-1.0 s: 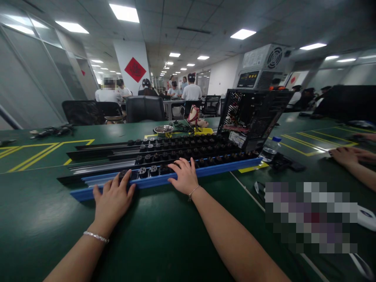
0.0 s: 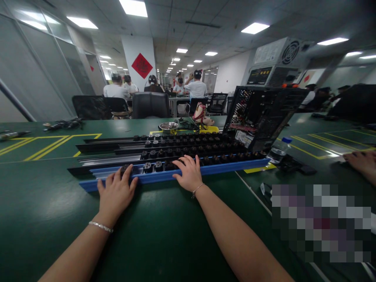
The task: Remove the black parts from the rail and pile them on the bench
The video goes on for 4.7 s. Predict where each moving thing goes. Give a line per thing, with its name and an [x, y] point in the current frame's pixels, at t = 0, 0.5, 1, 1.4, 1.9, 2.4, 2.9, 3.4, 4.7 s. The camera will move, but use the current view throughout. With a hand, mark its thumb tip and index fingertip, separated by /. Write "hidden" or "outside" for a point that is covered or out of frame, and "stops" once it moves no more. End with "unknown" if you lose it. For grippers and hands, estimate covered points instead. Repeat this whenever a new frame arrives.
black plastic socket clip: [126, 169] [123, 169] [119, 169] [117, 170] [110, 171] [104, 172] [98, 172] [94, 175] [92, 173]
left hand: [136, 178]/[131, 165] [134, 178]/[129, 165] [132, 177]/[126, 165] [131, 178]/[129, 167] [124, 177]/[119, 169] [119, 177]/[114, 169] [114, 176]/[108, 170] [110, 176]/[105, 170] [106, 174]/[103, 169]

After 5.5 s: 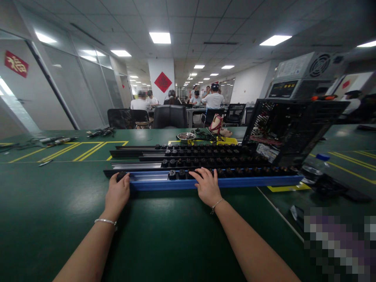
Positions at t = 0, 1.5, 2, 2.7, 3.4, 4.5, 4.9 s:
black plastic socket clip: [121, 176] hidden [68, 193] stops
black plastic socket clip: [172, 175] [172, 175] [172, 175] [173, 172] [166, 173] [159, 173] [156, 174]

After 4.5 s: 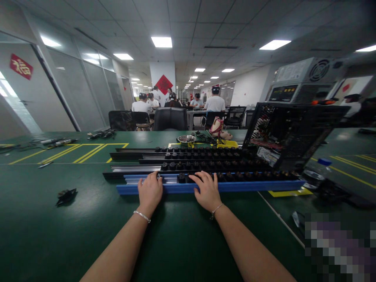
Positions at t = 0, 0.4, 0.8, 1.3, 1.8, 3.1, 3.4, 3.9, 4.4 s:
black plastic socket clip: [159, 178] [156, 179] [154, 178] [148, 179] [144, 178] [135, 179] [135, 179] [132, 179] [128, 179]
left hand: [160, 178]/[158, 172] [161, 180]/[151, 182] [159, 180]/[150, 182] [153, 179]/[144, 182] [150, 179]/[141, 182] [141, 179]/[132, 183] [140, 179]/[132, 183] [138, 179]/[130, 182] [135, 178]/[128, 182]

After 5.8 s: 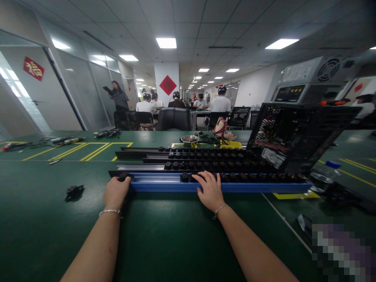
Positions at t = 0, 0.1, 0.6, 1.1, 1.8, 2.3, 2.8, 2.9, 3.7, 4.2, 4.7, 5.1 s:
black plastic socket clip: [123, 177] [122, 177] [99, 184] [93, 186] stops
black plastic socket clip: [184, 178] [184, 178] [184, 178] [184, 178] [184, 178] [185, 177] [184, 177] [184, 177] [176, 177] [173, 177] [168, 176] [164, 177]
left hand: [129, 177]/[122, 179] [128, 177]/[121, 179] [107, 182]/[94, 188] [100, 187]/[85, 193] [112, 174]/[104, 169] [186, 178]/[178, 173] [186, 179]/[181, 173] [186, 179]/[181, 174] [179, 178]/[173, 174] [177, 177]/[170, 174] [172, 177]/[166, 174] [169, 177]/[163, 174]

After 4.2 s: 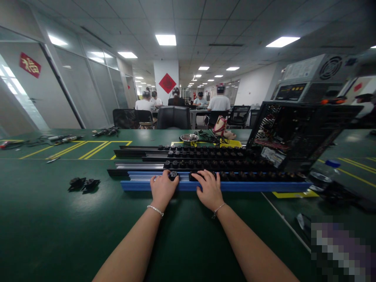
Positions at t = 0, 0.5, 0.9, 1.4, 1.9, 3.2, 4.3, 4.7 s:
black plastic socket clip: [173, 175] [167, 175] [164, 176] [160, 175] [155, 175] [146, 175] [137, 175] [136, 175]
left hand: [177, 176]/[169, 172] [172, 176]/[165, 173] [169, 176]/[162, 173] [165, 176]/[160, 174] [160, 175]/[153, 172] [152, 175]/[145, 175] [143, 174]/[134, 175] [141, 174]/[133, 175]

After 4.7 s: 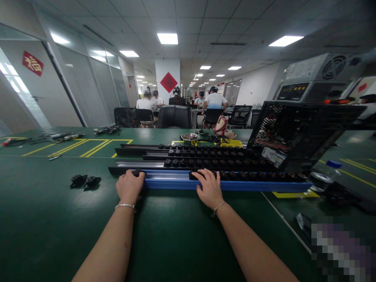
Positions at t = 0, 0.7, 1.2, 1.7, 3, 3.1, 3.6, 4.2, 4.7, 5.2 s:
black plastic socket clip: [136, 173] [133, 173] [128, 174] [123, 173] [94, 180] [93, 180] [97, 181] stops
left hand: [142, 172]/[134, 173] [137, 172]/[130, 173] [133, 173]/[127, 173] [128, 172]/[124, 171] [99, 180]/[90, 182] [100, 178]/[88, 179] [182, 180]/[180, 174] [199, 177]/[190, 174] [195, 177]/[187, 171] [191, 176]/[184, 171]
right hand: [200, 185]/[193, 174] [200, 185]/[193, 174] [200, 185]/[193, 174] [200, 185]/[193, 174] [200, 184]/[193, 174] [200, 184]/[193, 173] [206, 184]/[200, 169] stops

